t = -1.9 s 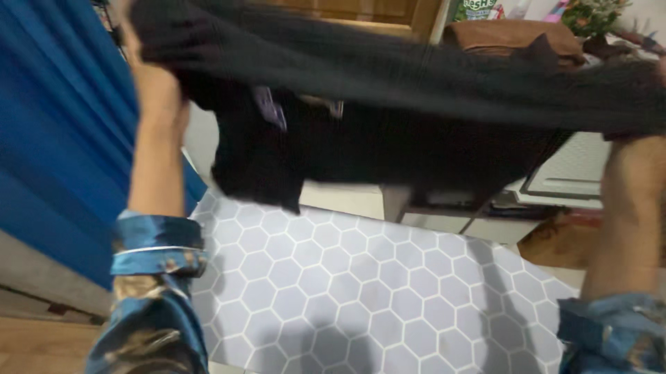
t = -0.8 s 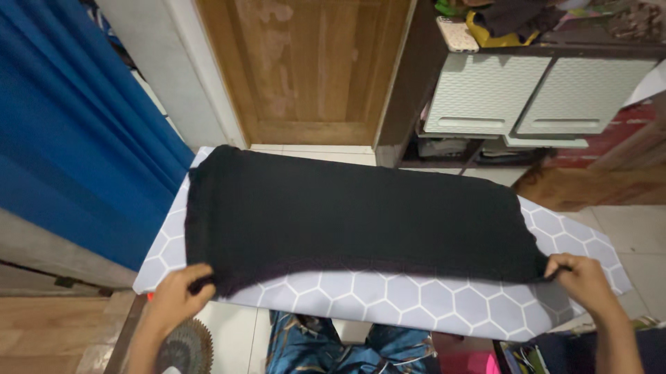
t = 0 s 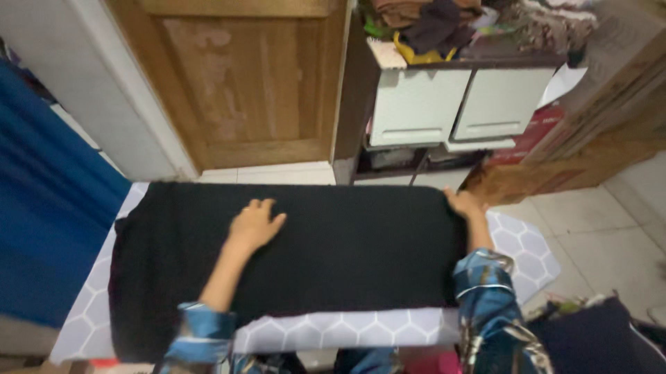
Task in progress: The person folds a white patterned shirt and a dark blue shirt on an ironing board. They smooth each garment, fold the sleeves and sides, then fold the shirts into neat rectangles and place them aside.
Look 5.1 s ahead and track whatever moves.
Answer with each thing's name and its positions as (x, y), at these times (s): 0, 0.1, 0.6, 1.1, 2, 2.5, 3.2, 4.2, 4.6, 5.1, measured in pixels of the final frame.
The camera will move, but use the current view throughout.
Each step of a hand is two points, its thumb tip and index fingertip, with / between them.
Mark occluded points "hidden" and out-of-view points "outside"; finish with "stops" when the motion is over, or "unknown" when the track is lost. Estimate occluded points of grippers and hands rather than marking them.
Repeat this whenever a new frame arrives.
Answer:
black shirt: (297, 255) (289, 259) (285, 265) (299, 261) (293, 262) (300, 259) (312, 260) (321, 254) (303, 252) (295, 254)
left hand: (284, 216)/(271, 201) (307, 206)/(289, 189) (307, 206)/(291, 187) (290, 201)/(285, 187) (326, 215)/(316, 192) (363, 244)/(358, 217) (389, 290)/(375, 238) (127, 278)/(111, 286) (130, 280)/(103, 278) (140, 214)/(132, 223)
right hand: (442, 186)/(457, 196) (439, 180)/(461, 192) (455, 192)/(464, 192) (331, 236)/(326, 211) (405, 209)/(409, 194) (486, 295)/(508, 308) (364, 253)/(377, 223) (280, 227)/(281, 197) (176, 286)/(163, 277) (227, 212)/(228, 197)

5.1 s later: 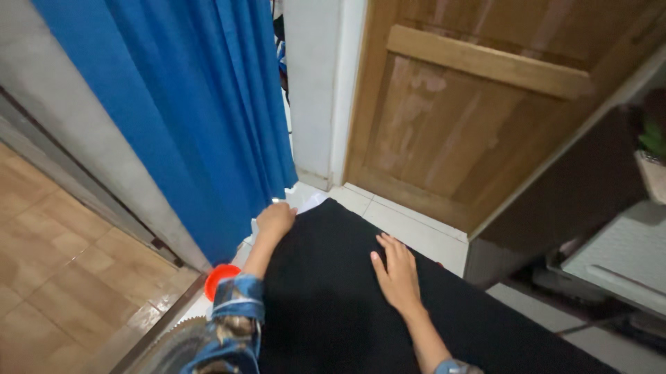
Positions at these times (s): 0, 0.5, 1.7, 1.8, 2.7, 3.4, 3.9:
black shirt: (416, 327) (414, 326) (429, 342) (428, 347) (455, 354) (443, 370) (461, 332)
left hand: (297, 208)/(287, 211) (345, 207)/(332, 202) (370, 287)/(368, 258) (367, 312)/(367, 279) (281, 293)/(258, 286) (233, 337)/(227, 314) (302, 227)/(310, 221)
right hand: (375, 253)/(380, 237) (368, 255)/(376, 237) (428, 243)/(431, 234) (426, 242)/(428, 234) outside outside outside

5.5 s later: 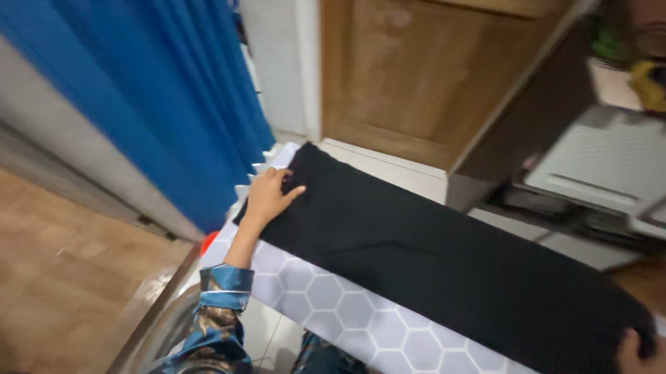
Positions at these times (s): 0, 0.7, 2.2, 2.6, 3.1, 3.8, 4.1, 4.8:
black shirt: (432, 265) (423, 249) (416, 249) (431, 252) (420, 245) (414, 252) (420, 247) (401, 249)
left hand: (301, 188)/(289, 176) (418, 264)/(433, 255) (592, 368)/(605, 321) (598, 373)/(611, 322) outside/(605, 310) (413, 292)/(421, 257) (301, 241)/(293, 217) (285, 229)/(260, 193)
right hand: (631, 325)/(641, 334) (567, 294)/(581, 284) outside outside (615, 355)/(634, 342) (591, 330)/(631, 311) (559, 308)/(586, 284) (368, 179)/(374, 175)

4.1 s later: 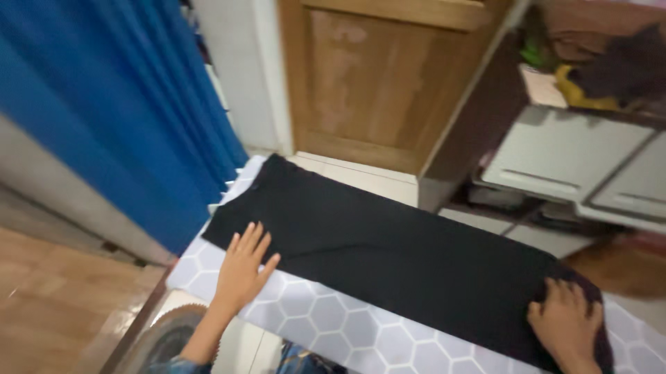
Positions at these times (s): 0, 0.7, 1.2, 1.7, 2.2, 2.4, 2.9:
black shirt: (395, 255) (378, 258) (387, 252) stops
left hand: (278, 259)/(268, 235) (261, 248)/(233, 214) (267, 228)/(264, 227) (293, 189)/(293, 200) (256, 211)/(250, 204) (261, 227)/(269, 196) (257, 227)/(261, 203)
right hand: (528, 301)/(549, 275) (341, 192)/(347, 188) (345, 205)/(351, 186) (337, 212)/(334, 195) (336, 244)/(318, 227) (333, 250)/(315, 232) (314, 272)/(305, 261)

